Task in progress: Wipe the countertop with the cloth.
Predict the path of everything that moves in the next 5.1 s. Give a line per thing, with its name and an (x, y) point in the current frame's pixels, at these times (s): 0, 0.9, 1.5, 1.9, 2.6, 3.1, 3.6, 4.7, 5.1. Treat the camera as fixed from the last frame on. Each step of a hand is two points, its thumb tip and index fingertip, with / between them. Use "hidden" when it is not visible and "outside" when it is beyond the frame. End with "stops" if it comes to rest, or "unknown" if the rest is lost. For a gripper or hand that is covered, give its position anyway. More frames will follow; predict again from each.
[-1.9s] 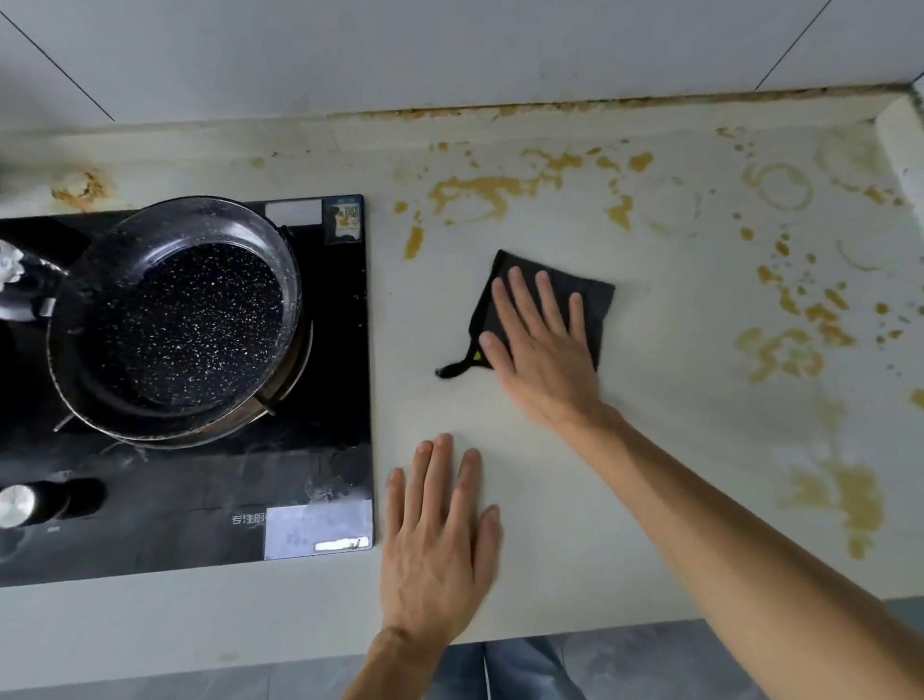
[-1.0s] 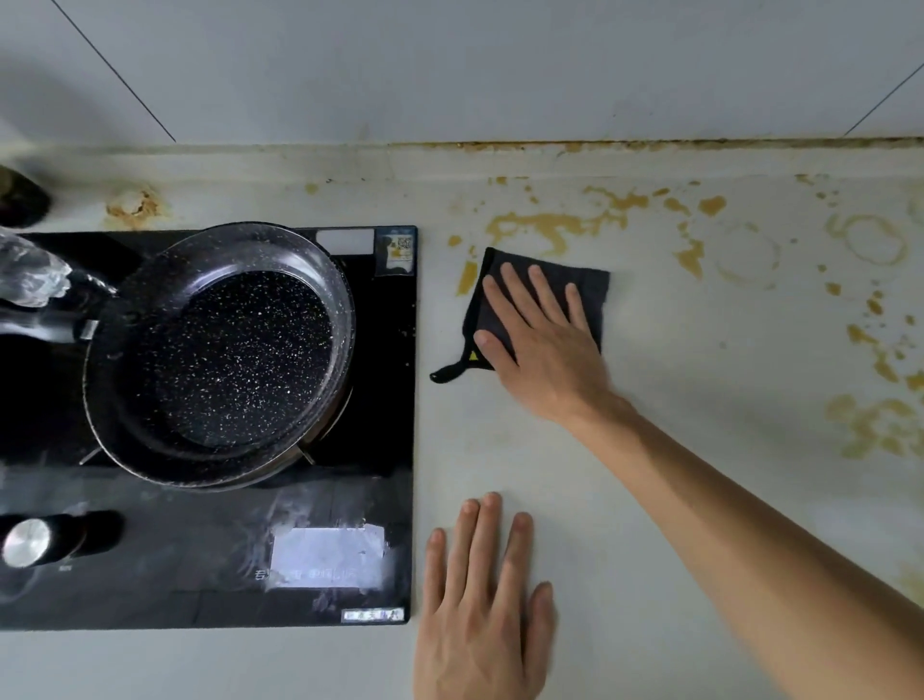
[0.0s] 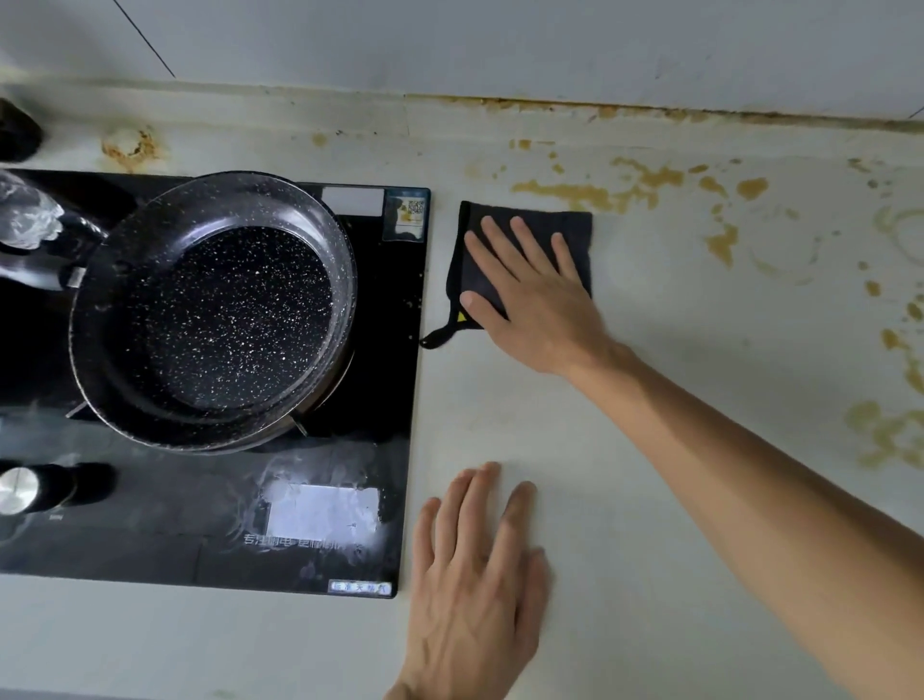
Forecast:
dark gray and yellow cleaning cloth: (523, 267) (497, 195) (581, 191) (620, 254) (713, 241) (749, 259) (745, 318) (777, 364) (788, 380)
left hand: (529, 551)/(517, 487) (543, 420)/(524, 360) (541, 416)/(523, 358) (541, 413)/(522, 356) (541, 419)/(525, 359) stops
right hand: (472, 289)/(478, 231) (454, 210)/(454, 159) (528, 206)/(539, 156) (564, 268)/(583, 214) (658, 245)/(684, 198) (693, 261)/(722, 215) (689, 326)/(711, 273) (801, 422)/(768, 395) (776, 367)/(762, 292)

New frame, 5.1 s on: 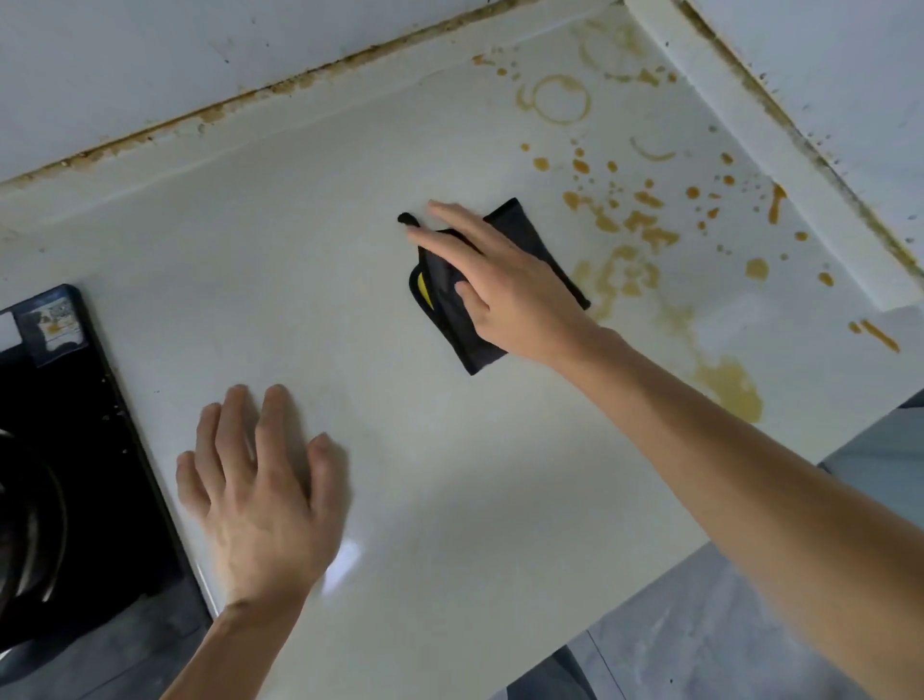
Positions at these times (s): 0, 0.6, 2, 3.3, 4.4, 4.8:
dark gray and yellow cleaning cloth: (495, 286) (588, 288) (753, 397) (674, 278) (603, 260) (607, 276)
left hand: (312, 450)/(270, 398) (315, 449)/(274, 401) (408, 438)/(366, 383) (570, 429)/(537, 379) stops
right hand: (482, 280)/(427, 222) (527, 274)/(561, 216) (701, 383)/(742, 330) (630, 294)/(640, 233) (558, 279)/(562, 217) (592, 246)/(582, 219)

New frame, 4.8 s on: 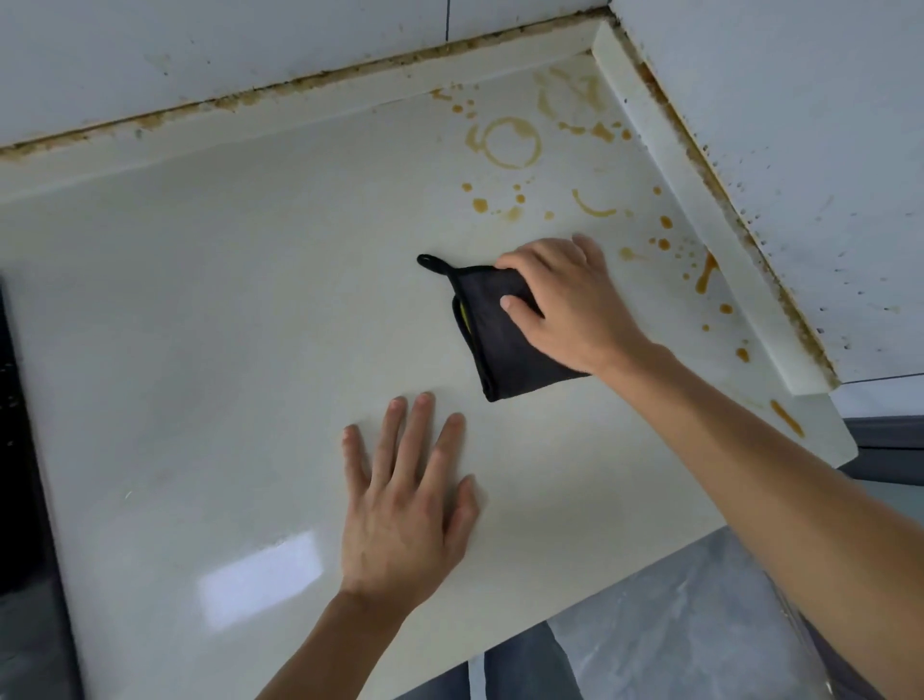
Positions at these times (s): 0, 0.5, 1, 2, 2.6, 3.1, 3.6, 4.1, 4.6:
dark gray and yellow cleaning cloth: (524, 326) (532, 330) (529, 328) (533, 328) (511, 237) (584, 343) (520, 358) (465, 328) (495, 255)
left hand: (459, 476)/(443, 418) (459, 476)/(443, 417) (460, 474)/(441, 416) (461, 471)/(441, 417) (458, 475)/(439, 417) (459, 474)/(440, 416) (460, 474)/(441, 416) (460, 474)/(426, 410) (431, 362)/(401, 311)
right hand: (510, 295)/(507, 266) (515, 288)/(521, 278) (530, 303)/(535, 283) (495, 312)/(547, 297) (532, 109)/(498, 141) (676, 265)/(708, 284) (474, 346)/(476, 332) (441, 355)/(431, 294) (459, 281)/(461, 223)

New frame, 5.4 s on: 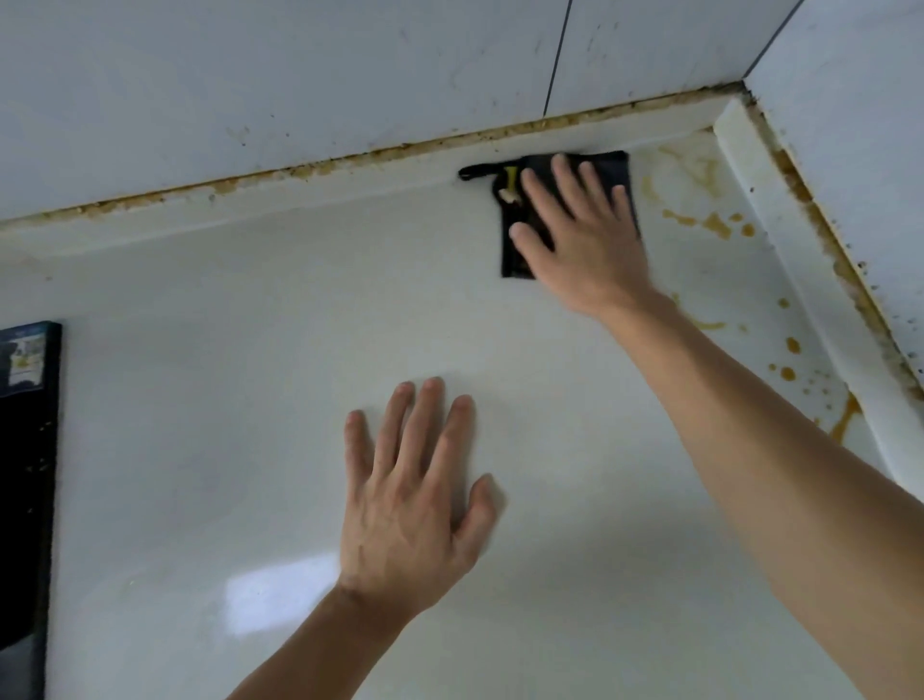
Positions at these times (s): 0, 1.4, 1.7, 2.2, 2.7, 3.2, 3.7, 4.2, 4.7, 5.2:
dark gray and yellow cleaning cloth: (564, 214) (687, 252) (692, 199) (694, 210) (719, 300) (720, 390) (740, 451) (754, 477) (795, 509) (902, 513)
left hand: (478, 478)/(450, 404) (481, 481)/(458, 404) (479, 481)/(454, 404) (480, 484)/(455, 407) (478, 481)/(453, 404) (473, 480)/(451, 406) (479, 478)/(453, 406) (477, 478)/(456, 407) (550, 533)/(524, 459) (546, 531)/(519, 459)
right hand: (523, 225)/(535, 172) (640, 258)/(680, 197) (646, 202)/(684, 148) (648, 214)/(685, 157) (669, 305)/(711, 247) (669, 403)/(699, 334) (690, 464)/(719, 391) (710, 503)/(725, 419) (689, 523)/(737, 509) outside

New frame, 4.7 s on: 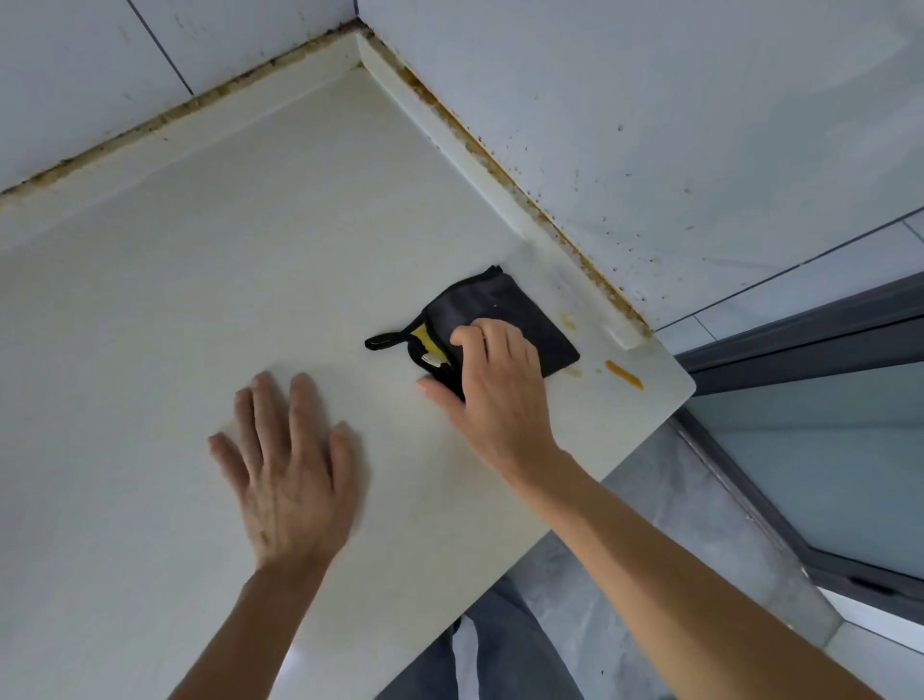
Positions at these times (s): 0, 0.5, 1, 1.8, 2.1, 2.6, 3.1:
dark gray and yellow cleaning cloth: (491, 331) (501, 297) (501, 313) (539, 365) (526, 330) (562, 349) (595, 381)
right hand: (425, 374)/(463, 350) (521, 283)/(520, 294) (502, 312)/(503, 261) (513, 411)/(511, 353) (485, 362)/(501, 305) (519, 376)/(542, 321) (549, 404)/(574, 351)

